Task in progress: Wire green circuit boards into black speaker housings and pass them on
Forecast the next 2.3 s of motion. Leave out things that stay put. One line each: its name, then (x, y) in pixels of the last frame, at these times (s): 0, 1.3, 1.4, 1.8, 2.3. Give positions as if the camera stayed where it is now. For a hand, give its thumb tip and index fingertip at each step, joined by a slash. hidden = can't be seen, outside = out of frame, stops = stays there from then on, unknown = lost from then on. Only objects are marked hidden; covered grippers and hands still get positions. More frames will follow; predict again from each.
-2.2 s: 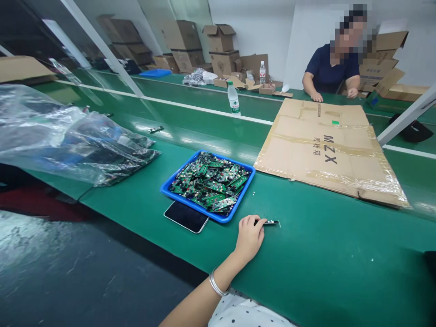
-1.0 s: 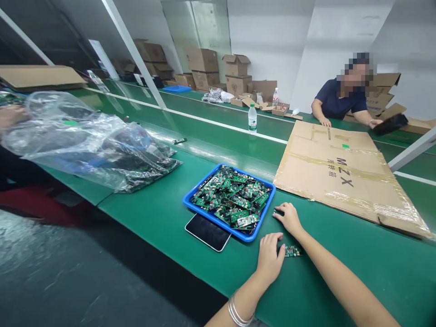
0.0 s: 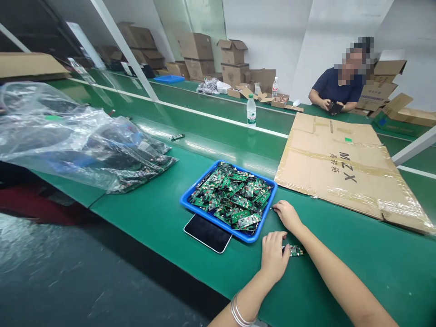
right hand: (275, 209)/(272, 210) (288, 135)/(290, 137) (288, 156)/(291, 159) (289, 132)/(290, 133) (312, 218)/(308, 218)

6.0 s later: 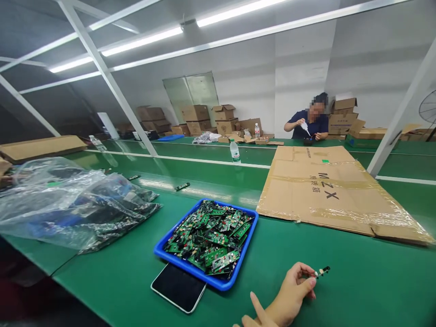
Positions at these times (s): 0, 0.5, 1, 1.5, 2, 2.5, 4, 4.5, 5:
green circuit board: (316, 274) (327, 289) (320, 280) (312, 277) (315, 282) stops
left hand: (316, 280)/(312, 275) (301, 286)/(305, 273) (315, 281)/(314, 282) (312, 275)/(306, 281) (314, 281)/(312, 285) stops
right hand: (293, 280)/(287, 279) (271, 299)/(269, 294) outside/(287, 307) (324, 287)/(323, 266) (318, 282)/(312, 277) (320, 281)/(312, 276) (318, 279)/(311, 278) (319, 281)/(314, 287) (318, 282)/(311, 280)

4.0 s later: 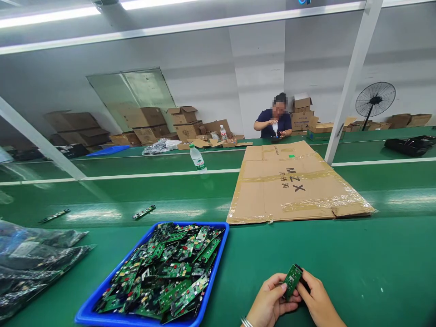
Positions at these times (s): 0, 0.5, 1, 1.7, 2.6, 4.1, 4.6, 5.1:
green circuit board: (292, 282) (292, 282) (292, 283) (293, 284) (293, 283) (288, 272) (293, 272) (298, 272)
black speaker housing: (275, 139) (275, 139) (275, 139) (275, 139) (275, 139) (275, 139) (279, 164) (275, 187)
left hand: (290, 283)/(291, 284) (290, 284)/(292, 284) (291, 285)/(292, 285) (291, 285)/(292, 287) (290, 286)/(292, 286) (285, 273)/(287, 275) unknown
right hand: (294, 279)/(288, 279) (295, 280)/(292, 287) (295, 281)/(289, 281) (295, 280)/(290, 286) (294, 281)/(291, 286) (283, 194)/(283, 189) (276, 178)/(278, 174) (274, 184)/(274, 184)

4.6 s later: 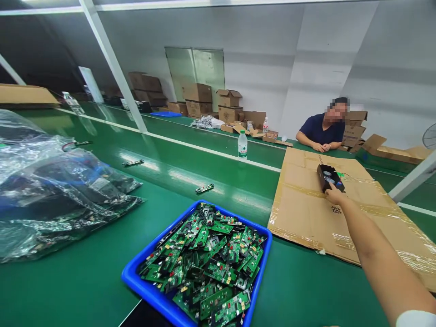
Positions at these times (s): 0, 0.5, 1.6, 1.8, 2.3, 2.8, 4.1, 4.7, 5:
green circuit board: outside outside hidden outside (329, 318) outside outside outside outside
black speaker housing: (330, 179) (325, 206) outside outside outside stops
right hand: (324, 194)/(326, 190) (328, 203)/(325, 202) outside outside outside outside outside outside outside

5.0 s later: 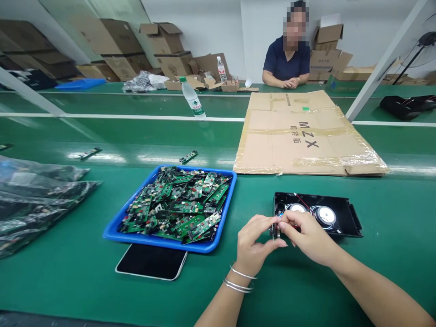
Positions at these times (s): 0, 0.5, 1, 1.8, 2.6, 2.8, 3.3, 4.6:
green circuit board: (276, 231) (275, 225) (299, 230) (300, 217) (299, 211) stops
left hand: (288, 247)/(281, 221) (284, 233)/(279, 218) (315, 239)/(302, 223) (311, 216)/(299, 210) (305, 209)/(297, 206) (305, 210)/(298, 206) (308, 211)/(303, 208) (301, 210)/(294, 211)
right hand: (279, 224)/(287, 236) (285, 217)/(287, 228) (329, 224)/(325, 228) (320, 211)/(311, 212) (311, 212)/(310, 217) (311, 212)/(311, 217) (311, 213)/(313, 219) (319, 208)/(313, 206)

